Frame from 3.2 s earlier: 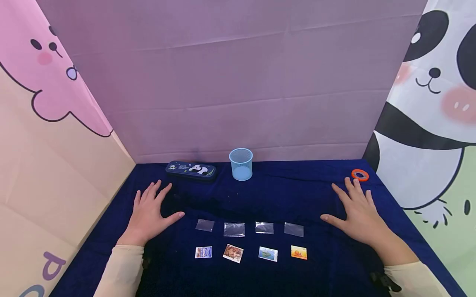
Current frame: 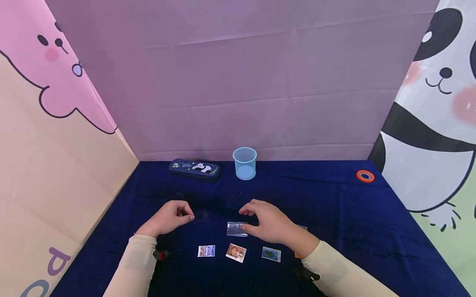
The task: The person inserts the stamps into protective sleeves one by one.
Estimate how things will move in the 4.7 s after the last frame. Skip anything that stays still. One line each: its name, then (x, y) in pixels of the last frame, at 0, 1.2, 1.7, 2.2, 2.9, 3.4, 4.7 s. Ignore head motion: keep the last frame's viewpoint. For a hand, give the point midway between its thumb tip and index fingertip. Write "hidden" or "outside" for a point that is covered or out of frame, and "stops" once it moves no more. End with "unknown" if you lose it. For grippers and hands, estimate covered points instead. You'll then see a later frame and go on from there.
clear plastic sleeve: (202, 217) (177, 202) (176, 201) (176, 201) (176, 198) (185, 196) (239, 216)
purple and blue stamp: (207, 251) (207, 251) (206, 251) (207, 249) (218, 229) (239, 219) (271, 226)
left hand: (204, 214) (182, 201) (181, 201) (182, 201) (183, 197) (193, 194) (245, 215)
right hand: (249, 218) (220, 242) (220, 247) (223, 243) (233, 226) (252, 215) (284, 224)

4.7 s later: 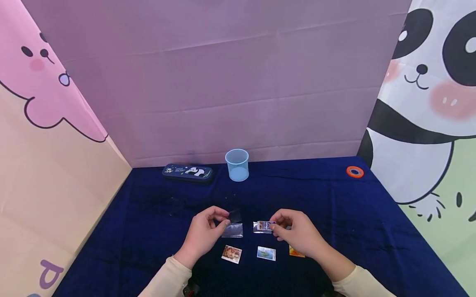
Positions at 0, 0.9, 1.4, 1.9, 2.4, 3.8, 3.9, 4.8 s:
clear plastic sleeve: (233, 217) (239, 222) (244, 228) (245, 230) (246, 230) (248, 233) stops
purple and blue stamp: (265, 225) (263, 225) (263, 223) (261, 226) (260, 228) (261, 232) stops
left hand: (238, 216) (244, 221) (249, 225) (250, 227) (250, 227) stops

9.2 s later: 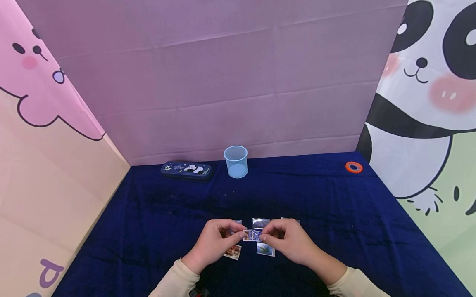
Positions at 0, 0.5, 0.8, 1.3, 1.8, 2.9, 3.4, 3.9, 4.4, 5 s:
clear plastic sleeve: (251, 235) (251, 234) (249, 232) (234, 219) (219, 211) (201, 222) stops
purple and blue stamp: (252, 235) (251, 234) (249, 232) (234, 219) (219, 211) (201, 222) stops
left hand: (254, 228) (254, 228) (251, 226) (237, 215) (223, 208) (207, 215) stops
right hand: (270, 234) (269, 231) (269, 230) (268, 230) (262, 232) (244, 244) (244, 248) (244, 251) (246, 248) (252, 241)

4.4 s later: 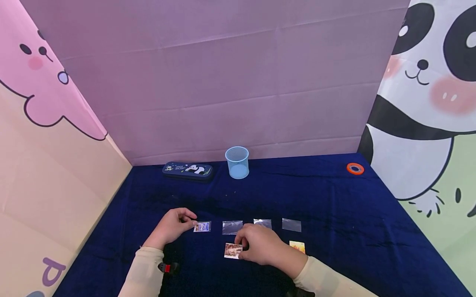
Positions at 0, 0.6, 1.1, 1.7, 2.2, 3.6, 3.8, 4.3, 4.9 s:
clear plastic sleeve: (232, 228) (232, 228) (232, 228) (232, 228) (233, 227) (231, 230) (233, 224) (235, 221) (240, 219)
brown picture stamp: (234, 252) (236, 248) (246, 239) (269, 230) (275, 224) stops
left hand: (207, 218) (208, 216) (213, 214) (230, 218) (241, 224) (236, 223) (237, 220) (238, 217) (243, 215)
right hand: (247, 248) (253, 242) (260, 232) (283, 226) (287, 221) (289, 221) (288, 221) (289, 220) (287, 215)

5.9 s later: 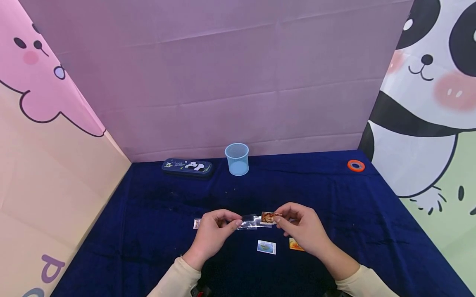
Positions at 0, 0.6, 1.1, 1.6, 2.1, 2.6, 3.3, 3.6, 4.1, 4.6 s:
brown picture stamp: (271, 219) (268, 219) (266, 221) (265, 224) (264, 225) (264, 223) (264, 225) (263, 225) (262, 225) (260, 226)
right hand: (283, 213) (281, 214) (280, 217) (278, 220) stops

